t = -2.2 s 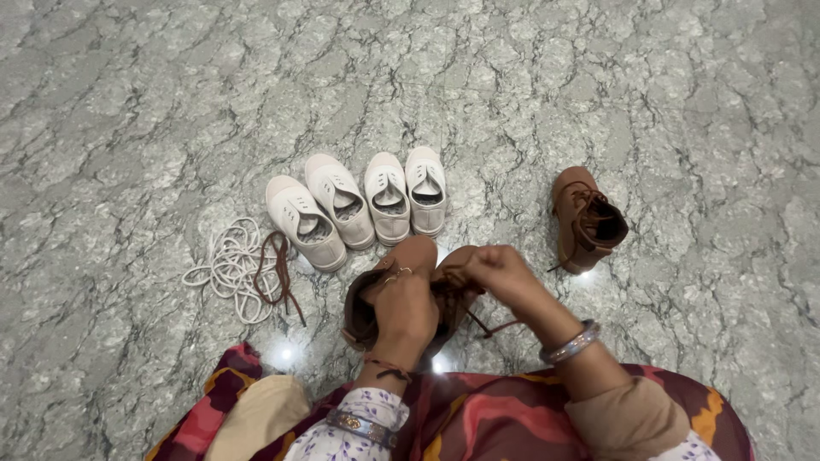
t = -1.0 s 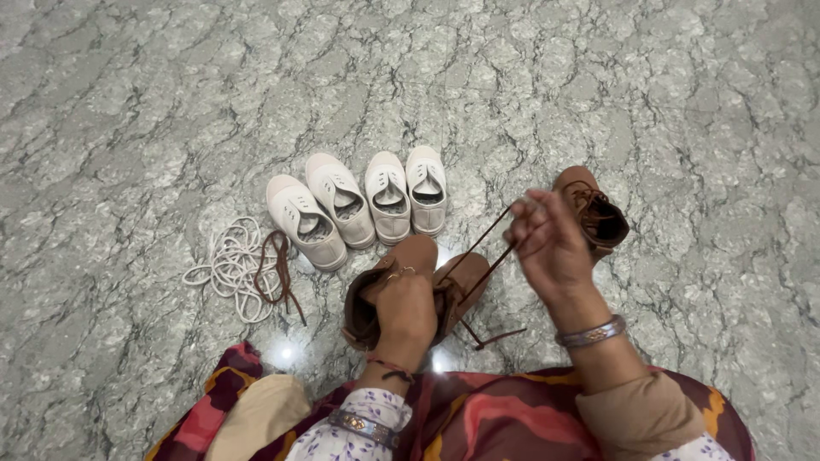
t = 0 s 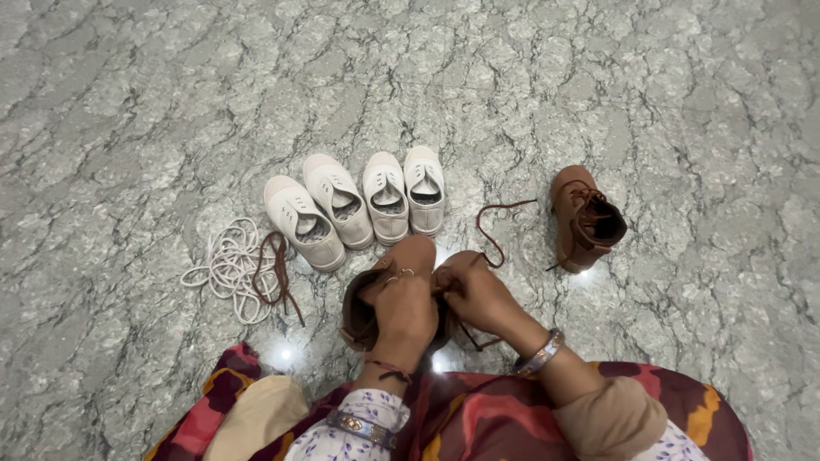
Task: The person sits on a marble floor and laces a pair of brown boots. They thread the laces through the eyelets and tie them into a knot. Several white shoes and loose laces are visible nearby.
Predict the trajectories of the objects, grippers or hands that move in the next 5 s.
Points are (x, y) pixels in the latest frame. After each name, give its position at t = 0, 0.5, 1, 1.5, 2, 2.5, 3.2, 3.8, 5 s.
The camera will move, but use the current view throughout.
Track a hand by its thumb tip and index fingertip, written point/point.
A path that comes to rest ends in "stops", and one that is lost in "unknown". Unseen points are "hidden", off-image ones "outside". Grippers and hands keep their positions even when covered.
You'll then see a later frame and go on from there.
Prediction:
brown shoelace: (484, 254) (493, 250) (494, 253) (483, 250) (460, 238) (453, 251) (449, 250) (447, 258) (477, 278)
left hand: (426, 299)/(424, 297) (416, 295)/(420, 294) (425, 292)/(423, 296) (424, 285)/(415, 293) (424, 282)/(415, 282) (426, 288)/(421, 293) (418, 285)/(417, 282) (418, 289)/(419, 292) (417, 292)/(420, 294)
right hand: (450, 296)/(445, 283) (452, 273)/(448, 279) (456, 304)/(454, 281) (457, 307)/(443, 286) (450, 294)/(456, 283) (453, 271)/(449, 263) (447, 279)/(459, 282) (465, 268)/(456, 280) (599, 238)/(516, 275)

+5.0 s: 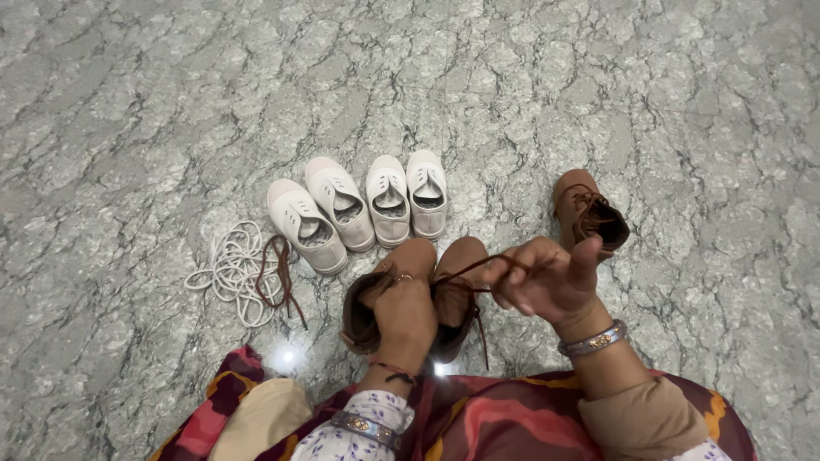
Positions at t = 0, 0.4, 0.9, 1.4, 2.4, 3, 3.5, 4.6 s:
brown shoelace: (477, 279) (467, 280) (469, 253) (461, 246) (475, 255) (443, 253) (443, 255) (456, 257)
left hand: (418, 293)/(421, 295) (455, 290)/(451, 286) (447, 259)/(450, 264) (444, 256)/(438, 249) (431, 287)/(423, 298) (431, 291)/(429, 295) (427, 295)/(428, 299) (457, 297)/(455, 280)
right hand: (600, 238)/(516, 276) (538, 246)/(494, 278) (463, 271)/(452, 259) (451, 274)/(449, 273) (468, 251)/(468, 270) (447, 299)/(449, 286) (442, 311)/(442, 302) (463, 248)/(442, 238)

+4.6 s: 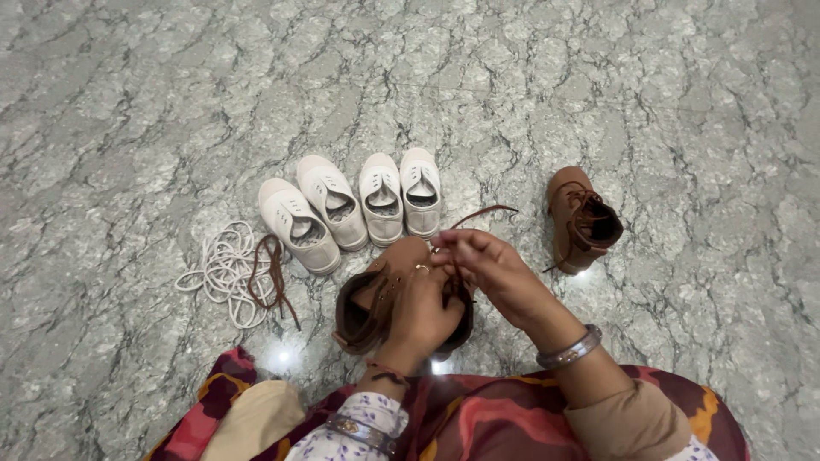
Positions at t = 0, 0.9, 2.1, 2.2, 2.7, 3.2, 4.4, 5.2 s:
brown shoelace: (454, 256) (443, 249) (473, 262) (474, 260) (466, 267) (452, 277) (461, 274) (485, 229)
left hand: (455, 297)/(453, 280) (434, 262)/(417, 228) (447, 283)/(446, 273) (436, 269)/(436, 266) (449, 280)/(450, 264) (437, 294)/(427, 282) (433, 304)/(426, 294) (434, 302)/(429, 295)
right hand: (460, 247)/(440, 237) (463, 284)/(458, 267) (523, 227)/(512, 231) (526, 228)/(516, 235) (474, 250)/(468, 244) (466, 310)/(471, 303) (436, 298)/(472, 281) (513, 208)/(509, 219)

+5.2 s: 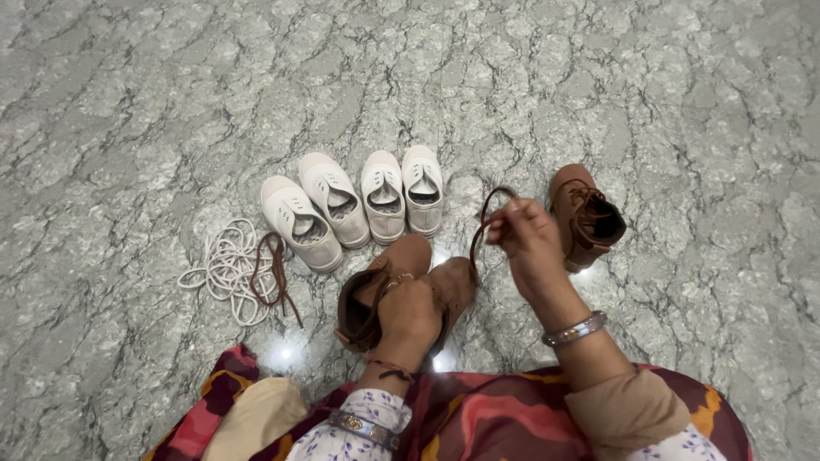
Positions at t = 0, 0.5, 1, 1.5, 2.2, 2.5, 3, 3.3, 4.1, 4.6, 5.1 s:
brown ankle boot: (446, 297) (429, 314) (429, 314) (429, 314) (434, 309) (434, 307) (391, 283) (388, 300) (379, 300) stops
brown ankle boot: (586, 218) (586, 218) (586, 218) (586, 218) (581, 218) (557, 248) (472, 277) (476, 295) (468, 288) (465, 296) (463, 295)
brown ankle boot: (379, 287) (379, 287) (379, 287) (379, 287) (379, 287) (379, 287) (339, 269) stops
brown shoelace: (482, 228) (446, 270) (276, 218) (241, 279) (247, 272) stops
brown shoelace: (582, 197) (582, 197) (582, 197) (582, 197) (582, 197) (558, 230) (478, 278) (485, 296) (463, 275) (456, 282) (454, 283)
white canvas shoe: (301, 223) (301, 223) (301, 223) (301, 223) (301, 223) (301, 223) (283, 217) (287, 213) stops
white canvas shoe: (334, 200) (334, 200) (334, 200) (334, 200) (334, 200) (334, 200) (307, 181) stops
white canvas shoe: (383, 196) (383, 196) (383, 196) (383, 196) (383, 196) (383, 196) (374, 182) stops
left hand: (432, 301)/(427, 295) (464, 289)/(453, 240) (283, 224)/(283, 210) (331, 257)/(263, 222) (446, 348)/(441, 301) (438, 325)/(437, 292) (391, 301)/(387, 266) (433, 314)/(421, 292) (449, 304)/(449, 297) (447, 292)/(439, 286) (451, 288)/(446, 293)
right hand: (510, 207)/(506, 218) (443, 281)/(440, 275) (462, 248)/(456, 239) (480, 241)/(487, 236) (548, 250)/(584, 233) (521, 267)/(537, 268) (459, 343)/(458, 297) (469, 333)/(463, 310) (478, 301)/(481, 282) (477, 301)/(485, 286) (478, 287)/(488, 284)

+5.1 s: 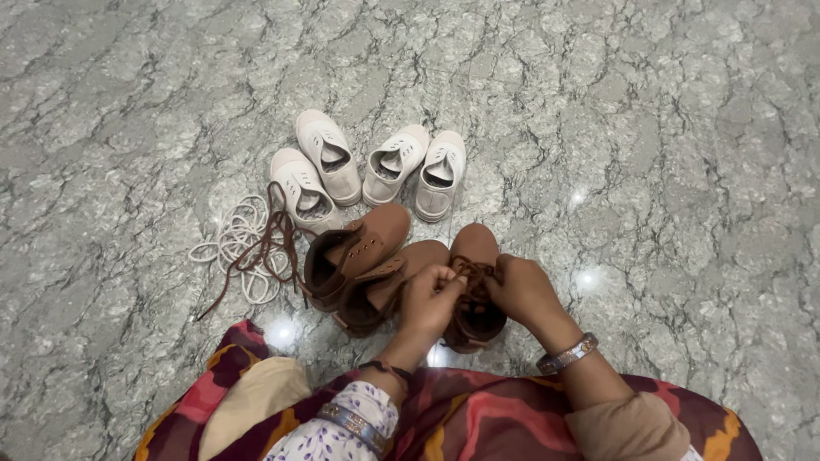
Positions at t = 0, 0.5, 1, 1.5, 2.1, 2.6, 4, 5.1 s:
brown shoelace: (471, 273) (476, 274) (490, 268) (474, 257) (473, 259) (503, 256) (487, 266) (501, 270)
left hand: (462, 280)/(457, 285) (451, 271)/(431, 242) (463, 272)/(474, 244) (468, 301)/(472, 287) (480, 284)/(477, 286) (480, 293)/(468, 256) (484, 323)/(471, 268) (476, 317)/(458, 257)
right hand: (489, 281)/(500, 279) (500, 269)/(509, 272) (494, 272)/(502, 271) (494, 248)/(497, 257) (489, 272)/(480, 268) (540, 222)/(540, 211) (493, 271)/(495, 280) (518, 251)/(514, 237)

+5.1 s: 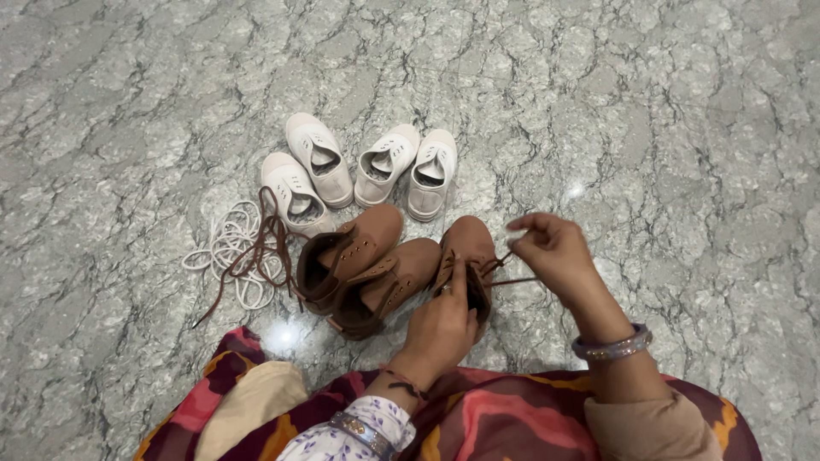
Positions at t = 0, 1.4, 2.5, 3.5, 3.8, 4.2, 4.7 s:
brown ankle boot: (466, 271) (460, 284) (469, 282) (459, 286) (462, 288) (467, 285) (460, 290)
brown shoelace: (495, 266) (468, 284) (472, 264) (456, 279) (461, 283) (464, 266) (454, 275)
left hand: (472, 315)/(452, 255) (465, 295)/(444, 304) (467, 275)/(468, 268) (439, 297)/(442, 299) (447, 303)/(440, 303) (462, 282)/(460, 268) (437, 304)/(429, 266)
right hand: (512, 246)/(508, 233) (464, 331)/(485, 324) (476, 263)/(481, 264) (455, 307)/(482, 297) (464, 307)/(487, 285) (466, 278)/(461, 257) (460, 284)/(457, 268)

